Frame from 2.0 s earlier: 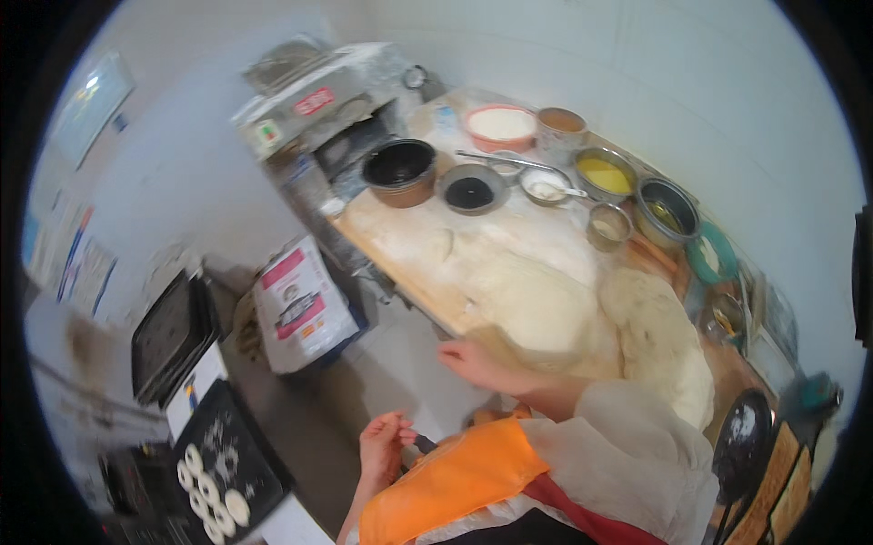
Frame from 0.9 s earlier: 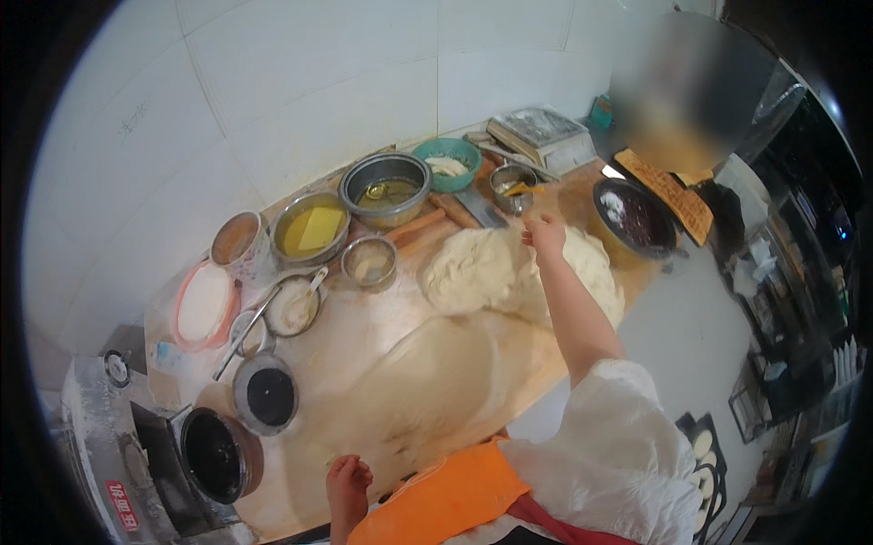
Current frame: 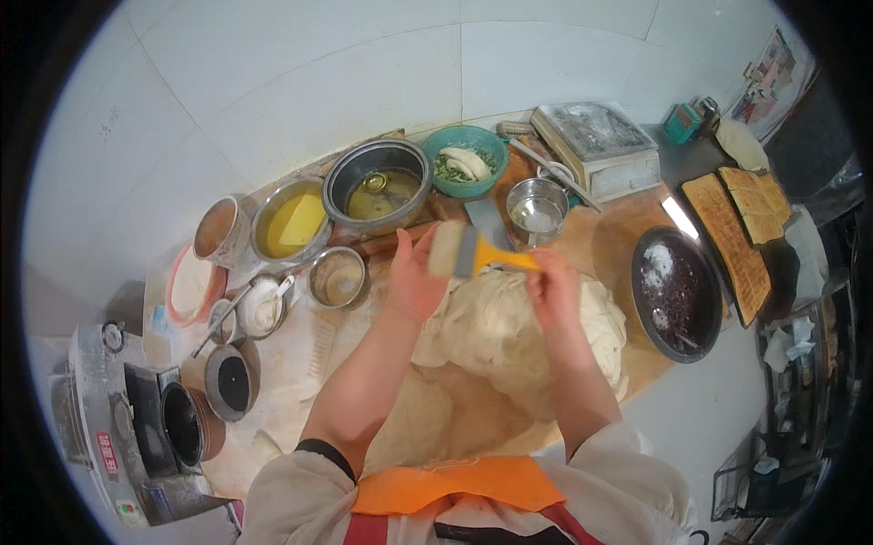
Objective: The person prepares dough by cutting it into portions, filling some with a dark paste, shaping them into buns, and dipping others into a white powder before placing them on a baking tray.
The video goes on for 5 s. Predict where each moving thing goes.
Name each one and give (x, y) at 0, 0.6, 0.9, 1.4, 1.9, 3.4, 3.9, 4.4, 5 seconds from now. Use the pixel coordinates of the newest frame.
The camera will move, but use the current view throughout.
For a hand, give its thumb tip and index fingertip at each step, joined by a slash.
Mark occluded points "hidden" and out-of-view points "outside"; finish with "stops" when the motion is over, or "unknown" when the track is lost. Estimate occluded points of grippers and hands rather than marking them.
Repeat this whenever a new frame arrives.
pastry brush with orange handle: (480, 255) (532, 230) (539, 232) stops
small dough portion: (267, 444) (267, 444) (267, 444) (276, 437) (239, 434) hidden hidden hidden (268, 459)
left hand: (398, 230)/(443, 224) (329, 327)/(378, 309) (256, 393)/(286, 361) (222, 466)/(242, 456) (217, 439)/(232, 435) (246, 446)/(254, 439) (255, 429)/(269, 422) (279, 478)/(265, 447) (252, 477)/(244, 461)
right hand: (542, 255)/(537, 253) (535, 247)/(556, 234) (285, 432)/(265, 397) (262, 454)/(259, 437) (220, 432)/(230, 422) (323, 356)/(331, 353) (302, 375)/(298, 363) (220, 283)/(220, 280) (271, 407)/(267, 401)

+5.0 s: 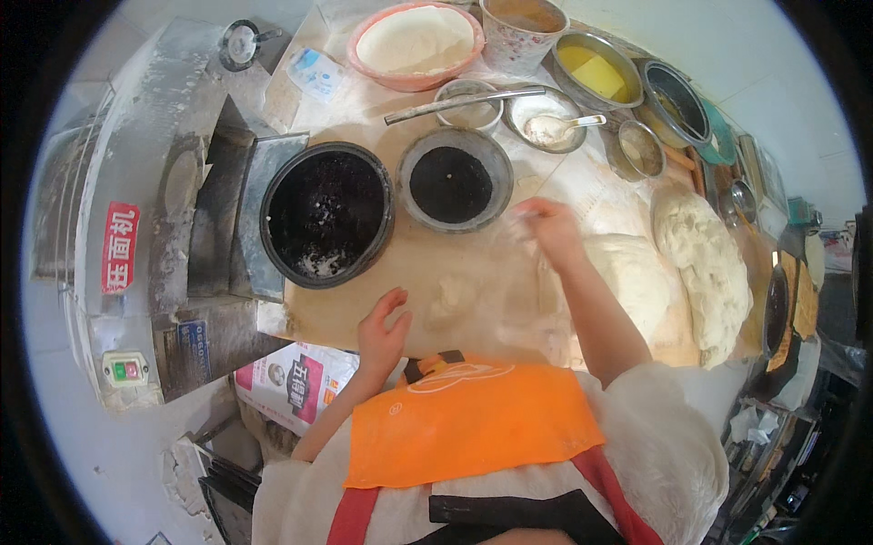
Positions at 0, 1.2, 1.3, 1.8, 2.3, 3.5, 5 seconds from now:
small dough portion: (452, 296) (483, 281) (489, 287) (487, 280) (485, 265) (449, 269) (519, 307)
left hand: (406, 316)/(399, 291) (469, 249)/(473, 256) (468, 248)/(472, 252) (477, 250)/(478, 245) (457, 233)/(483, 236) (449, 262)/(452, 251) (512, 285)/(528, 281)
right hand: (515, 230)/(506, 221) (515, 231)/(495, 250) (511, 231)/(494, 250) (527, 255)/(524, 257) (531, 241)/(518, 264) (568, 174)/(566, 171) (720, 311)/(722, 307)

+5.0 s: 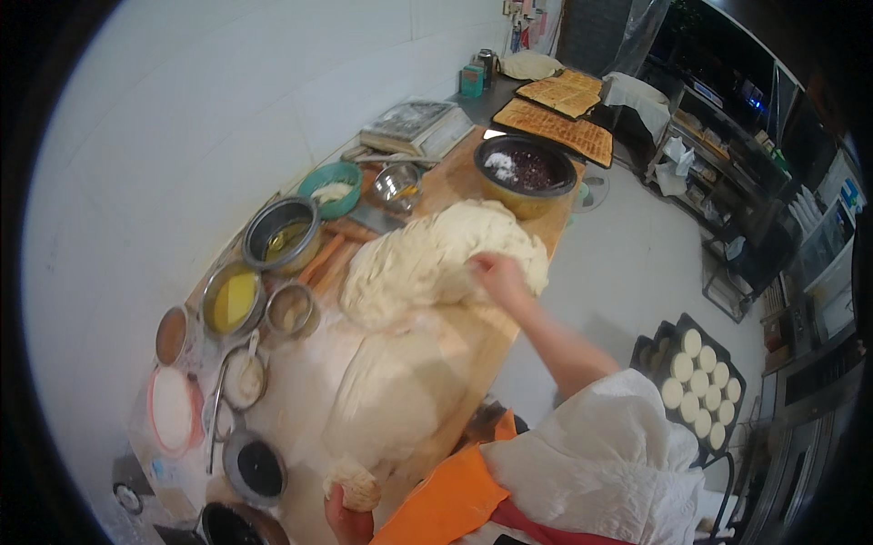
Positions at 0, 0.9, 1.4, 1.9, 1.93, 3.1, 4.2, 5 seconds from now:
small dough portion: (353, 485) (403, 413) outside outside outside outside outside outside
metal filling spoon: hidden (541, 164) (288, 423) (256, 528) (263, 531) (236, 534) (267, 530) (262, 529)
left hand: (331, 483)/(339, 467) (392, 413)/(389, 400) outside outside outside outside outside outside
right hand: (476, 269)/(474, 263) (543, 171)/(544, 167) (314, 394)/(304, 394) (255, 524)/(259, 523) (258, 527)/(261, 526) (238, 525)/(236, 526) (271, 524)/(269, 523) (265, 524)/(262, 526)

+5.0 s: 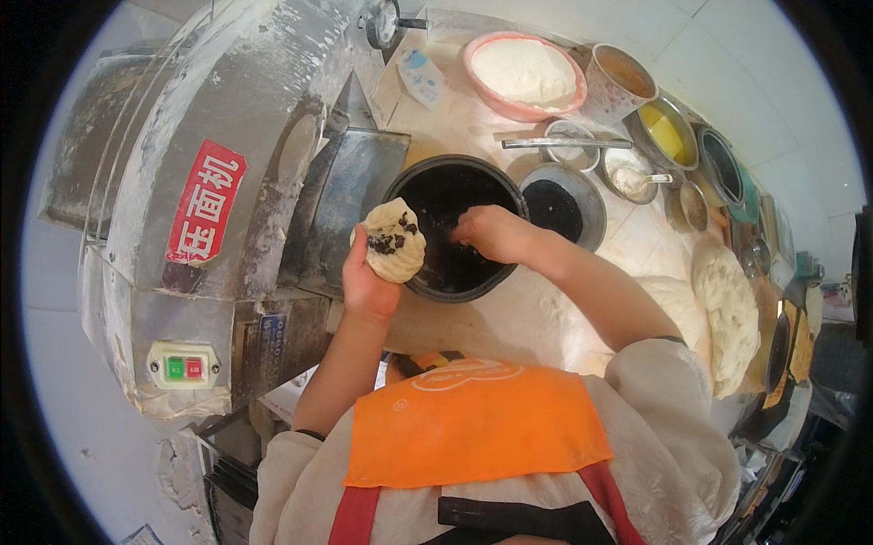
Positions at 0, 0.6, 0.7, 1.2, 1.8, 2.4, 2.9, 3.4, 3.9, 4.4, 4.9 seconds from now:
small dough portion: (393, 240) (393, 241) (394, 241) (416, 236) (400, 227) (401, 230) (435, 239) (444, 238) (415, 230) (435, 240) (439, 241)
metal filling spoon: (454, 238) (478, 256) (480, 253) (470, 205) (463, 228) (485, 251) (464, 234) (479, 237) (478, 265) (473, 220) (479, 239)
left hand: (357, 226)/(385, 210) (357, 227)/(386, 211) (358, 227)/(387, 211) (376, 216)/(410, 203) (364, 208)/(398, 194) (372, 213)/(395, 199) (401, 216)/(432, 207) (415, 210)/(439, 199) (391, 201)/(412, 196) (407, 214)/(435, 208) (409, 214)/(437, 204)
right hand: (472, 242)/(458, 237) (488, 253)/(479, 251) (491, 250)/(480, 249) (499, 224)/(488, 211) (483, 237)/(469, 229) (502, 241)/(492, 242) (494, 255)/(479, 238) (508, 237)/(498, 230) (495, 259)/(487, 256) (506, 241)/(497, 227) (508, 241)/(496, 233)

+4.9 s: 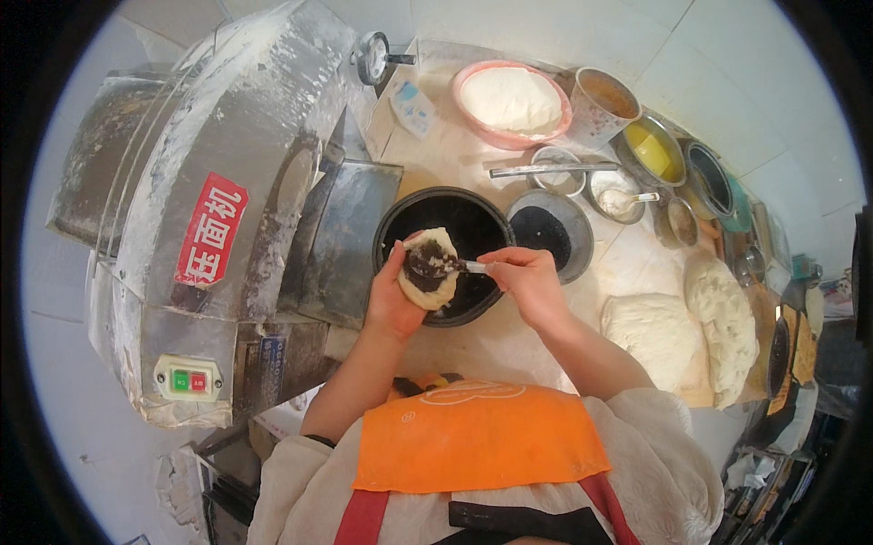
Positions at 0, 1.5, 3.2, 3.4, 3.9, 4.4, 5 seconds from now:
small dough portion: (428, 268) (509, 293) (562, 304) (555, 311) (544, 313) (544, 303) (566, 251)
left hand: (399, 243)/(425, 233) (506, 291)/(517, 261) (542, 272)/(562, 263) (528, 271)/(558, 275) (519, 264)/(547, 280) (502, 278)/(527, 286) (510, 272)/(532, 278)
right hand: (492, 266)/(481, 259) (518, 330)/(523, 296) (593, 298)/(582, 273) (572, 316)/(567, 291) (565, 325)/(560, 309) (542, 318)/(538, 283) (579, 257)/(570, 224)

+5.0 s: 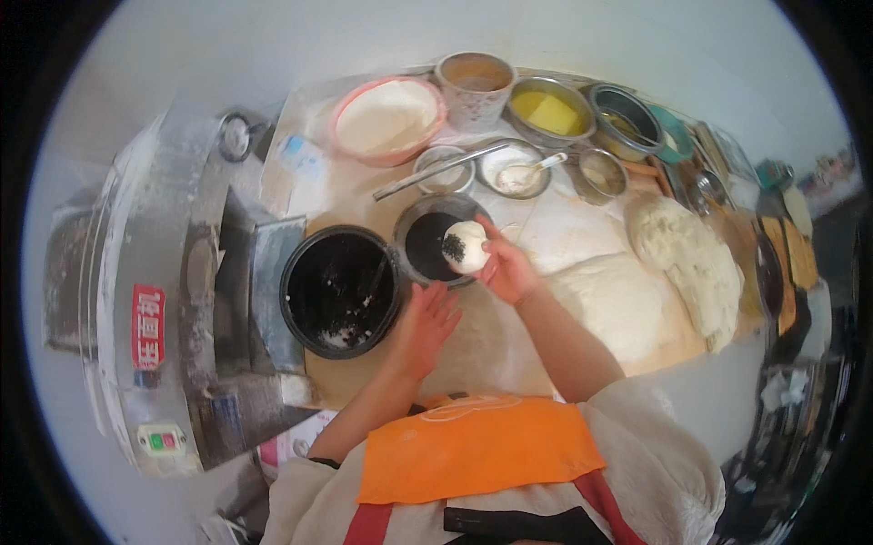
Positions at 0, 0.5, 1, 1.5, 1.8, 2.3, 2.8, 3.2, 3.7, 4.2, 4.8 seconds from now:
small dough portion: (465, 248) (538, 378) outside outside outside hidden hidden hidden hidden hidden hidden
translucent plastic dough scraper: (546, 226) (546, 226) (546, 226) (546, 226) (546, 226) (546, 226) (546, 226) (546, 226) (538, 243) (583, 263) (553, 284)
smooth flat slab of dough: (600, 308) (600, 308) (600, 308) (600, 308) (600, 308) (600, 308) (609, 317) (618, 310) (593, 320) (599, 314) (618, 316)
left hand: (411, 287)/(444, 284) (543, 359)/(561, 358) (601, 518)/(599, 501) outside outside (585, 544)/(577, 541) (549, 364)/(544, 336) (568, 328)/(565, 294) (513, 365)/(491, 312) (529, 345)/(524, 316) (523, 332)/(519, 309)
right hand: (478, 251)/(466, 219) (513, 386)/(558, 361) outside outside outside outside (621, 473)/(634, 466) (607, 352)/(609, 339) (553, 239)/(530, 224) (597, 288)/(600, 284) (562, 296)/(566, 292)

